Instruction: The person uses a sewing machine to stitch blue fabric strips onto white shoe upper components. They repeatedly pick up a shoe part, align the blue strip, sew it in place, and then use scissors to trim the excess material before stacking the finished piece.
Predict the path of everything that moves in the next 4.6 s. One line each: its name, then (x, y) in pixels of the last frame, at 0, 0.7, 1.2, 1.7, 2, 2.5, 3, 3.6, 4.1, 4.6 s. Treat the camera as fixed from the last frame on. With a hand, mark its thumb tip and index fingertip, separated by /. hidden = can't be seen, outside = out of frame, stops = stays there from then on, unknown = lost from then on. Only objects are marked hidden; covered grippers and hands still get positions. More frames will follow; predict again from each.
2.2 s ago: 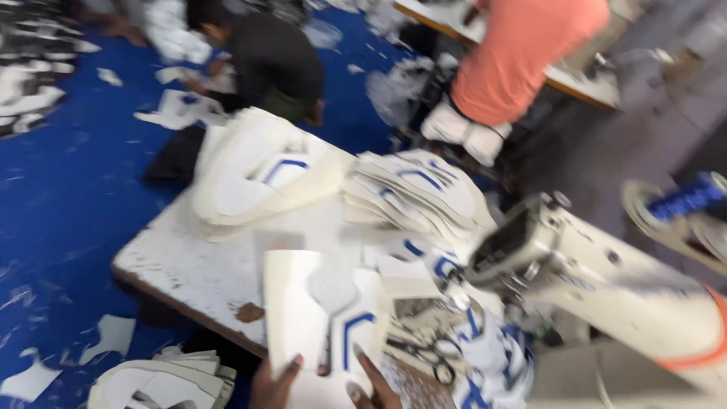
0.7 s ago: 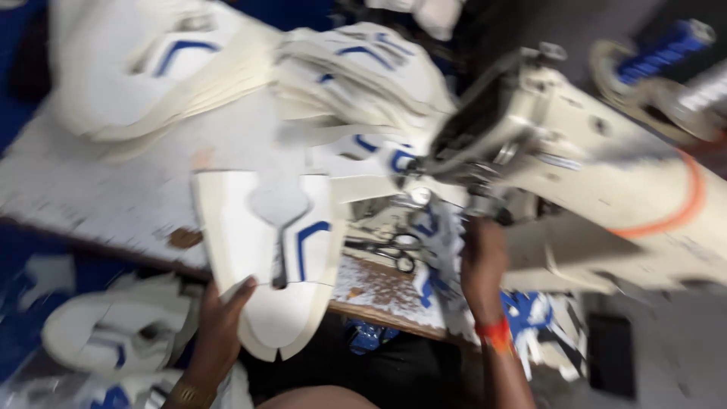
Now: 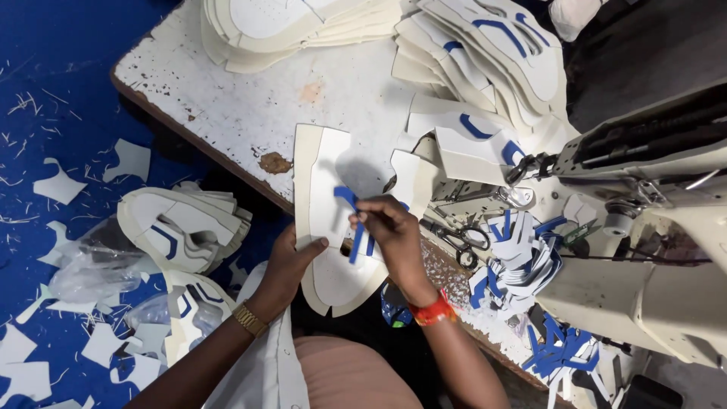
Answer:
white shoe upper with cream edge: (346, 222) (357, 218) (356, 219) (362, 218) (363, 220) (368, 222) (368, 221) (387, 241) (420, 265) (423, 236)
blue angled fabric strip: (357, 216) (338, 204) (340, 201) (356, 204) (359, 205) (365, 209) (368, 209) (405, 236) (464, 260) (464, 227)
left hand: (326, 241)/(325, 225) (332, 240)/(330, 217) (334, 241)/(330, 221) (346, 250)/(343, 228) (348, 251)/(344, 227) (351, 257)/(358, 236) (356, 252)/(362, 236) (366, 276)/(380, 262) (420, 268)/(434, 262) (428, 227)/(442, 226)
right hand: (363, 218)/(359, 207) (340, 210)/(335, 191) (350, 208)/(345, 189) (358, 206)/(371, 177) (361, 208)/(368, 187) (366, 214)/(359, 196) (369, 212)/(362, 193) (407, 249)/(407, 217) (462, 269)/(484, 241) (467, 239)/(485, 216)

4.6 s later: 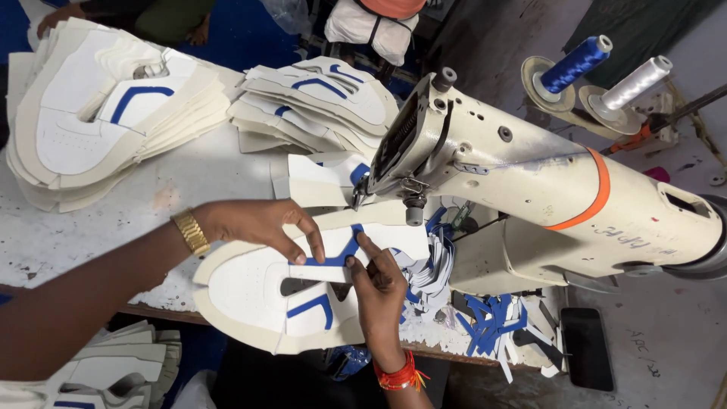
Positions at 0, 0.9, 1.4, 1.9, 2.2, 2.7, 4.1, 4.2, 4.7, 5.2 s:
white shoe upper with cream edge: (307, 278) (291, 249) (305, 252) (311, 243) (327, 244) (356, 257) (369, 242) (367, 240) (369, 236) (367, 222)
blue angled fabric strip: (341, 254) (331, 229) (337, 223) (335, 209) (342, 205) (346, 207) (351, 206) (349, 205) (349, 200) (352, 182)
left hand: (301, 270)/(320, 262) (291, 229)/(308, 229) (305, 242)/(320, 234) (313, 227)/(327, 217) (325, 236)/(336, 223) (345, 248)/(349, 229) (349, 245)/(354, 225) (350, 246)/(354, 225) (352, 241)/(355, 220) (353, 215)/(348, 209)
right hand: (352, 262)/(360, 235) (345, 240)/(351, 216) (347, 239)/(351, 211) (340, 240)/(344, 211) (353, 242)/(348, 212) (431, 288)/(412, 244) (395, 264)/(418, 227) (394, 265)/(417, 227) (395, 263)/(416, 230) (398, 233)/(413, 217)

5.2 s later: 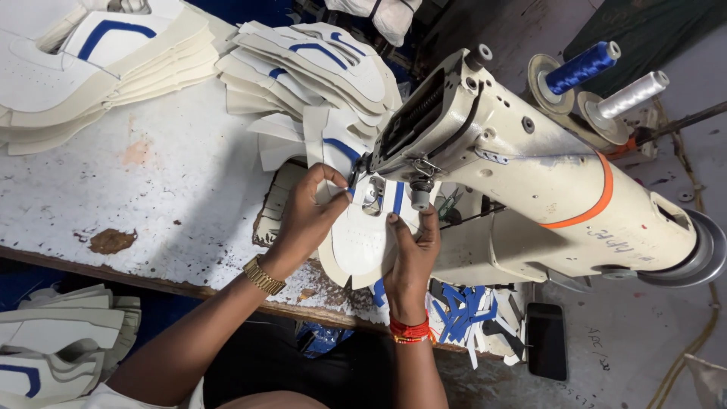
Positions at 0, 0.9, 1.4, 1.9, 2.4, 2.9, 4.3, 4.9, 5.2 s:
white shoe upper with cream edge: (363, 204) (355, 189) (355, 189) (355, 189) (355, 189) (355, 189) (316, 216) (314, 220) (330, 234)
blue angled fabric strip: (354, 161) (335, 157) (335, 157) (335, 157) (335, 157) (335, 157) (304, 204) (300, 208) (322, 231)
black metal scissors: (364, 241) (364, 241) (325, 266) (300, 242) (294, 250) (312, 295) hidden hidden hidden
white shoe upper with blue stripes: (281, 139) (282, 133) (253, 139) (240, 139) (239, 150) (106, 50) (324, 57) stops
left hand: (350, 196)/(345, 189) (326, 156)/(295, 136) (304, 146)/(300, 125) (293, 178)/(281, 163) (293, 180)/(287, 176) (187, 82)/(180, 69) (343, 188)/(339, 183) (339, 184)/(337, 182) (338, 198)/(339, 189)
right hand: (393, 219)/(410, 204) (364, 278)/(368, 253) (351, 288)/(347, 266) (308, 271)/(310, 251) (299, 273)/(302, 245) (312, 327)/(319, 294) (353, 240)/(360, 200) (353, 237)/(358, 195) (361, 223)/(358, 191)

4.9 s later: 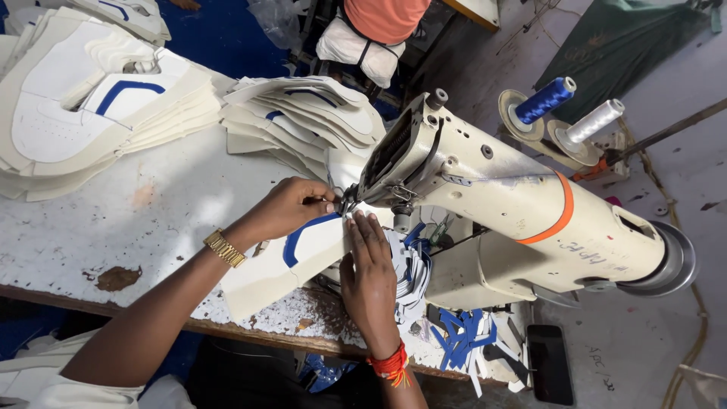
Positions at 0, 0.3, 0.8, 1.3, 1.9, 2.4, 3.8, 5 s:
white shoe upper with cream edge: (312, 244) (327, 257) (339, 247) (347, 237) (346, 228) (333, 228) (332, 219) (362, 230)
blue angled fabric strip: (298, 233) (319, 254) (334, 258) (342, 244) (349, 222) (347, 219) (343, 211) hidden
left hand: (334, 210)/(333, 208) (333, 222)/(334, 214) (332, 237)/(332, 214) (336, 224)/(338, 199) (340, 195)/(344, 181) (340, 190)/(352, 181) (338, 194)/(348, 178) (208, 162)/(174, 121)
right hand: (348, 258)/(351, 218) (356, 245)/(351, 215) (343, 269)/(355, 226) (356, 253)/(355, 219) (362, 237)/(364, 198) (376, 248)/(368, 203) (362, 248)/(360, 211) unknown

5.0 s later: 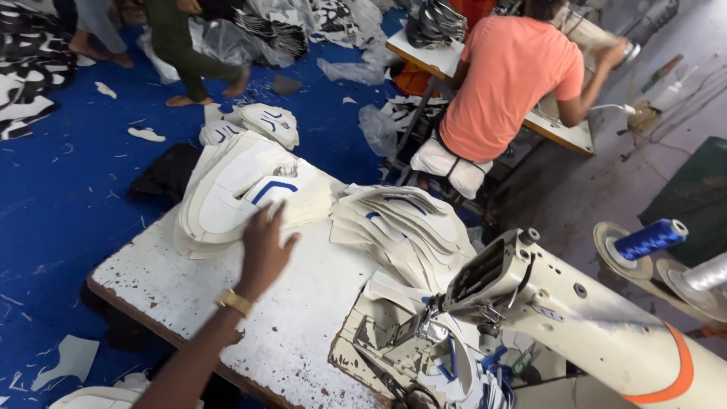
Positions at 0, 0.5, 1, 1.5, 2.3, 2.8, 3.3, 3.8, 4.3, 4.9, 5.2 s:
white shoe upper with cream edge: (248, 191) (247, 188) (267, 243) (307, 353) (312, 343) (310, 340) (311, 336) (303, 337) (292, 336) stops
blue angled fabric strip: hidden hidden hidden hidden hidden hidden (524, 357) (364, 368) (289, 330) stops
left hand: (299, 235)/(283, 200) (260, 233)/(251, 201) (287, 275)/(263, 247) (270, 383)/(225, 358) (272, 369)/(270, 359) (275, 373)/(273, 361) (278, 367)/(274, 356) (285, 370)/(284, 357) (280, 365)/(284, 355) (290, 367)/(284, 353) (291, 371)/(283, 355)

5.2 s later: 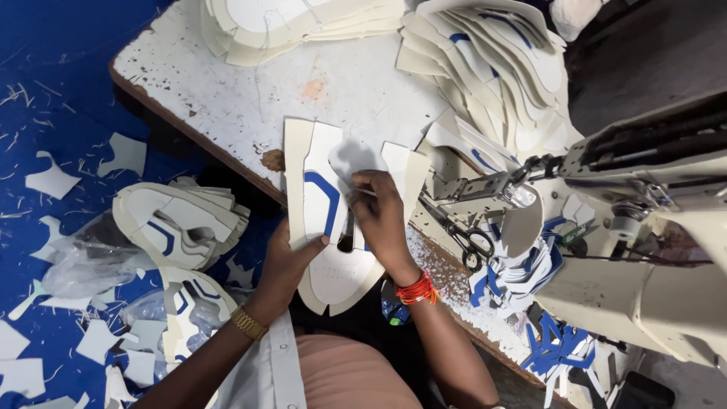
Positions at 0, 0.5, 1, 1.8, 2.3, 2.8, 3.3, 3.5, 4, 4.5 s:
white shoe upper with cream edge: (344, 216) (354, 218) (369, 224) (380, 226) (408, 241) (411, 250) (419, 217) (420, 200) (430, 178) (428, 208)
blue angled fabric strip: (332, 195) (349, 204) (374, 210) (395, 215) (434, 235) (453, 246) (464, 215) (465, 206) (469, 195) (470, 202)
left hand: (328, 239)/(319, 221) (338, 248)/(333, 221) (359, 260)/(366, 244) (366, 262)/(377, 254) (390, 275)/(403, 269) (414, 246)/(435, 248) (431, 203)/(445, 210) (433, 188)/(445, 197) (445, 166)/(450, 178) (431, 192)/(443, 197)
right hand: (355, 198)/(356, 181) (351, 209)/(351, 195) (379, 219)/(369, 194) (398, 221)/(392, 197) (431, 244)/(432, 215) (464, 251)/(474, 230) (473, 221)/(484, 201) (478, 217)/(488, 195) (475, 214)/(497, 189) (481, 215)/(496, 187)

